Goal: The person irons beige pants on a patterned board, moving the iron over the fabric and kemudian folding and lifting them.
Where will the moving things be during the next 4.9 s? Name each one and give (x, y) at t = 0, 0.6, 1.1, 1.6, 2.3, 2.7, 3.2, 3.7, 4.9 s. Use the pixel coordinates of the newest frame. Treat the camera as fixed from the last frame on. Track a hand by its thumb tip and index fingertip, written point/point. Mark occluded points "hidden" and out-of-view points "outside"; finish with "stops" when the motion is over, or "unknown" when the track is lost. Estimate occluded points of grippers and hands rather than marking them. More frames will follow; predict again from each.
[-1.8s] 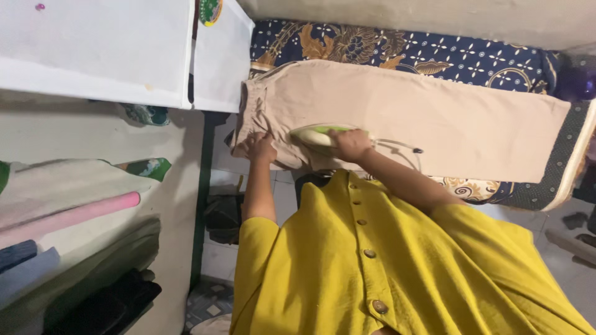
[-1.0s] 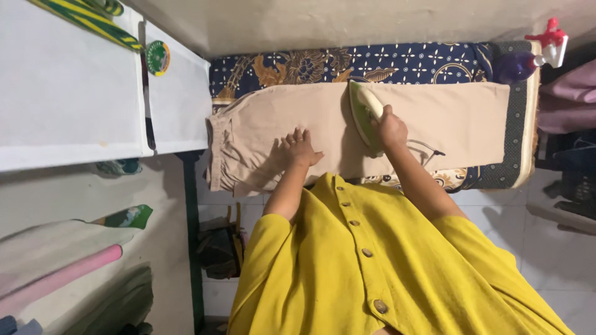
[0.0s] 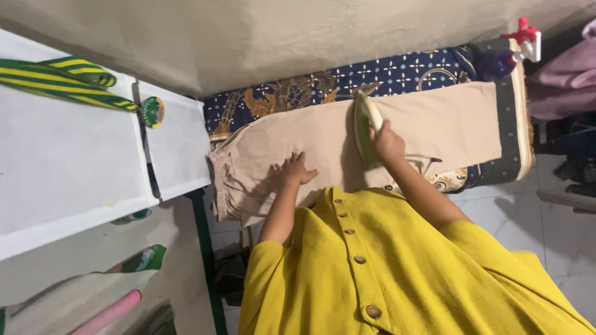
green and cream clothes iron: (369, 126) (395, 124) (410, 122) (440, 127) (458, 126) (478, 143) (474, 153) (401, 182) (434, 176)
left hand: (317, 172)/(302, 151) (316, 173)/(301, 151) (348, 175)/(334, 156) (342, 176)/(325, 160) (340, 188)/(324, 175) (340, 190)/(324, 174) (316, 190)/(309, 187) (308, 190)/(302, 190) (296, 194)/(295, 192)
right hand: (371, 130)/(384, 127) (397, 125)/(410, 125) (413, 127)/(427, 124) (444, 129)/(460, 128) (462, 127)/(478, 126) (482, 146)/(503, 144) (491, 157)/(493, 145) (413, 183)/(408, 173) (447, 177)/(445, 165)

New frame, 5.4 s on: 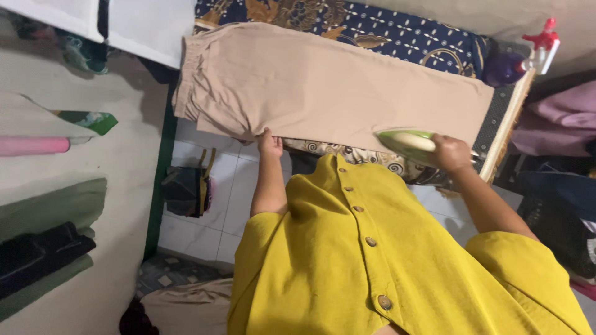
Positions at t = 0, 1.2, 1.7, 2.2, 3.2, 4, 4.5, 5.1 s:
green and cream clothes iron: (415, 146) (321, 126) (356, 129) (365, 134) (370, 129) (366, 134) (376, 114) (392, 94)
left hand: (266, 122)/(268, 122) (271, 121)/(273, 119) (275, 126)/(269, 128) (273, 126)/(270, 128) (274, 126)/(271, 128) (296, 128)/(297, 122) (317, 137)/(317, 118) (317, 140)/(312, 119)
right hand: (428, 151)/(432, 140) (327, 134)/(331, 122) (359, 140)/(361, 123) (373, 146)/(374, 128) (372, 143)/(376, 123) (378, 141)/(376, 127) (387, 112)/(391, 104) (397, 99)/(407, 95)

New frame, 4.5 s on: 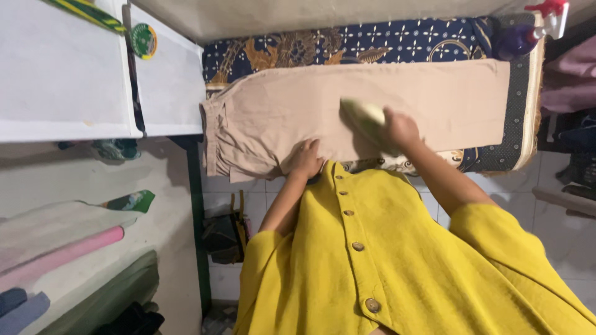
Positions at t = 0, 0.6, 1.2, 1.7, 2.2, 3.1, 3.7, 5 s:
green and cream clothes iron: (372, 125) (383, 102) (422, 105) (446, 98) (474, 115) (480, 134) (466, 124) (440, 94)
left hand: (322, 159)/(317, 141) (323, 162)/(314, 143) (323, 158)/(310, 143) (345, 159)/(334, 143) (347, 161)/(334, 146) (347, 162)/(334, 145) (334, 161)/(319, 147) (335, 165)/(319, 150)
right hand: (382, 121)/(384, 112) (390, 106)/(399, 99) (430, 110)/(442, 103) (451, 102)/(468, 95) (480, 110)/(495, 112) (487, 130)/(502, 132) (472, 121)/(487, 122) (445, 87)/(460, 88)

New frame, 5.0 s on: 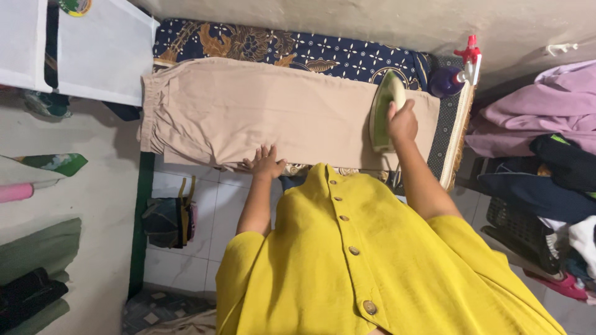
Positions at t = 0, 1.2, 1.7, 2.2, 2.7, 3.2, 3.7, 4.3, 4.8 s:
green and cream clothes iron: (387, 109) (368, 109) (356, 117) (346, 125) (338, 111) (330, 90) (314, 85) (294, 81) (263, 91)
left hand: (285, 162)/(273, 145) (287, 165)/(274, 147) (274, 156)/(264, 138) (250, 143)/(242, 125) (254, 141)/(245, 123) (253, 145)/(242, 124) (250, 147)/(242, 124) (246, 146)/(239, 123) (213, 136)/(199, 118)
right hand: (392, 103)/(405, 106) (372, 104)/(384, 106) (357, 117)/(370, 119) (347, 127)/(361, 129) (339, 111)/(352, 112) (332, 89)/(345, 92) (317, 83)/(330, 85) (295, 80)/(309, 81) (263, 92)/(277, 89)

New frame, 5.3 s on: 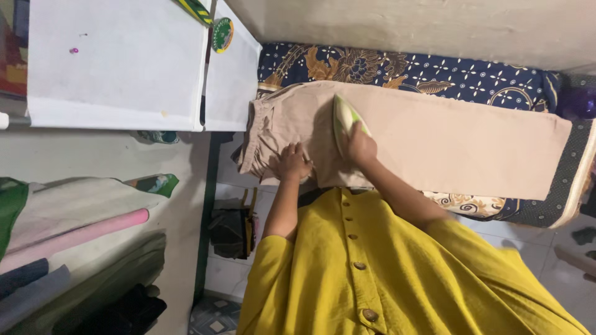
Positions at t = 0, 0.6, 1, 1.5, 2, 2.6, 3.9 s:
green and cream clothes iron: (350, 128) (342, 152) (387, 166) (369, 171) (483, 180) (521, 188) (557, 178)
left hand: (311, 164)/(299, 142) (311, 165)/(301, 143) (323, 167)/(317, 170) (323, 162)/(316, 165) (324, 160)/(318, 161) (410, 184)/(406, 157) (413, 178)/(405, 154)
right hand: (343, 133)/(356, 126) (335, 161)/(347, 150) (402, 174)/(400, 162) (374, 178)/(375, 165) (503, 186)/(502, 180) (533, 197)/(543, 189) (563, 174)/(577, 177)

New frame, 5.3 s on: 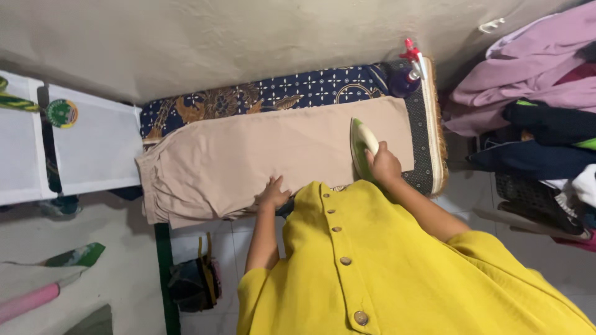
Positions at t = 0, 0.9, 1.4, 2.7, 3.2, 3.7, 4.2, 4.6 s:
green and cream clothes iron: (366, 150) (359, 125) (347, 138) (308, 127) (307, 147) (313, 148) (350, 137) (383, 131)
left hand: (291, 191)/(280, 175) (280, 192)/(267, 179) (270, 192)/(259, 175) (264, 189)/(254, 172) (253, 179)/(240, 162) (254, 181)/(240, 162) (260, 182)/(246, 163) (308, 183)/(298, 161)
right hand: (367, 149)/(379, 147) (361, 120)/(376, 119) (347, 137)/(359, 134) (307, 124)/(321, 123) (307, 145)/(319, 143) (315, 149)/(327, 147) (350, 136)/(363, 138) (387, 126)/(400, 128)

